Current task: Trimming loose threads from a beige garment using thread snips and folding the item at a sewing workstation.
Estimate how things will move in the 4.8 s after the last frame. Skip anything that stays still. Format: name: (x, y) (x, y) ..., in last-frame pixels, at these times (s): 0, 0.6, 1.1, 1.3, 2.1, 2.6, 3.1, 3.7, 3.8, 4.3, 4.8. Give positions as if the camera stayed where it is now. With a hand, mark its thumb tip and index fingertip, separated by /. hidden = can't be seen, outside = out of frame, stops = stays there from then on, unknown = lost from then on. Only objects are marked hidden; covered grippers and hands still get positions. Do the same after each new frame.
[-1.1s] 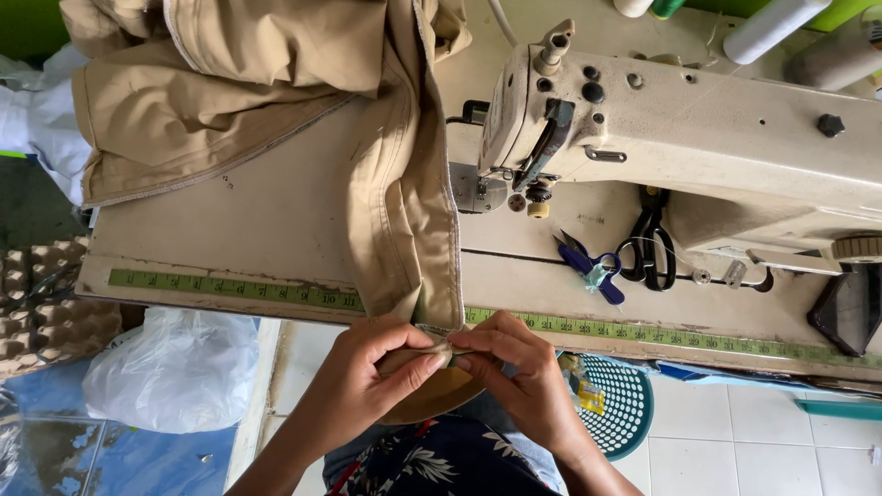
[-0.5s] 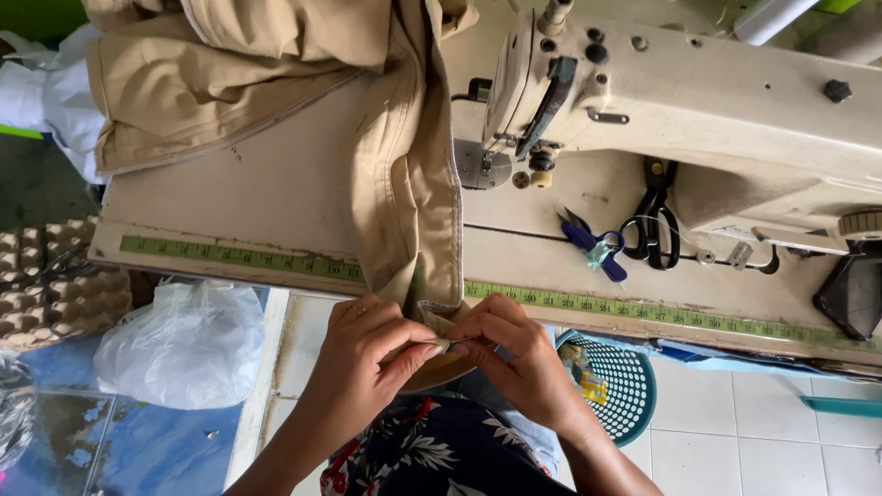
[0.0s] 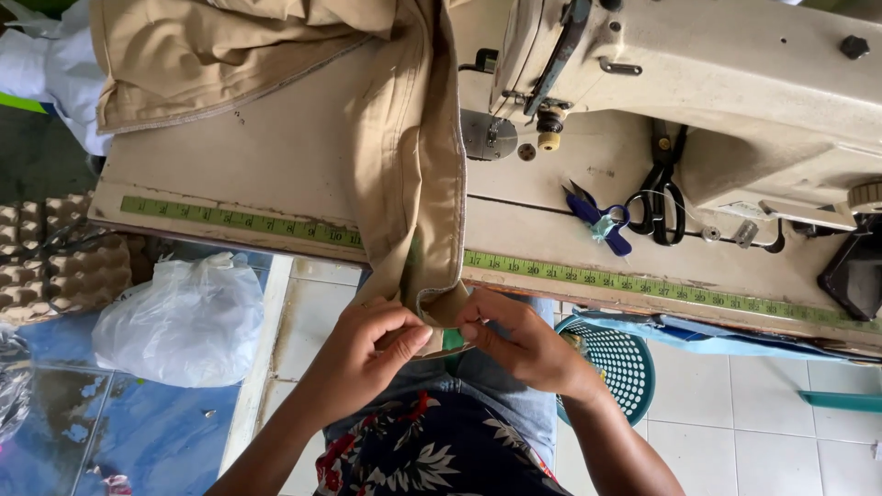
beige garment: (361, 25) (346, 29) (357, 23) (358, 24) (366, 21) (364, 17) (372, 12) (365, 14) (365, 17) (309, 21) (321, 20)
left hand: (428, 332)/(426, 350) (397, 334)/(393, 360) (422, 351)/(420, 319) (415, 335)/(417, 323) (446, 320)/(438, 307) (434, 299)/(435, 310) (451, 278)/(448, 284) (372, 256)/(374, 253) (374, 239)/(373, 241) (396, 149)/(392, 147) (427, 183)/(425, 180)
right hand: (462, 329)/(466, 336) (439, 343)/(427, 324) (445, 345)/(434, 311) (450, 335)/(439, 315) (460, 312)/(456, 303) (448, 313)/(454, 303) (447, 298)/(444, 268) (444, 261)/(459, 217) (438, 325)/(442, 298) (372, 175)/(375, 166) (465, 159)/(464, 150)

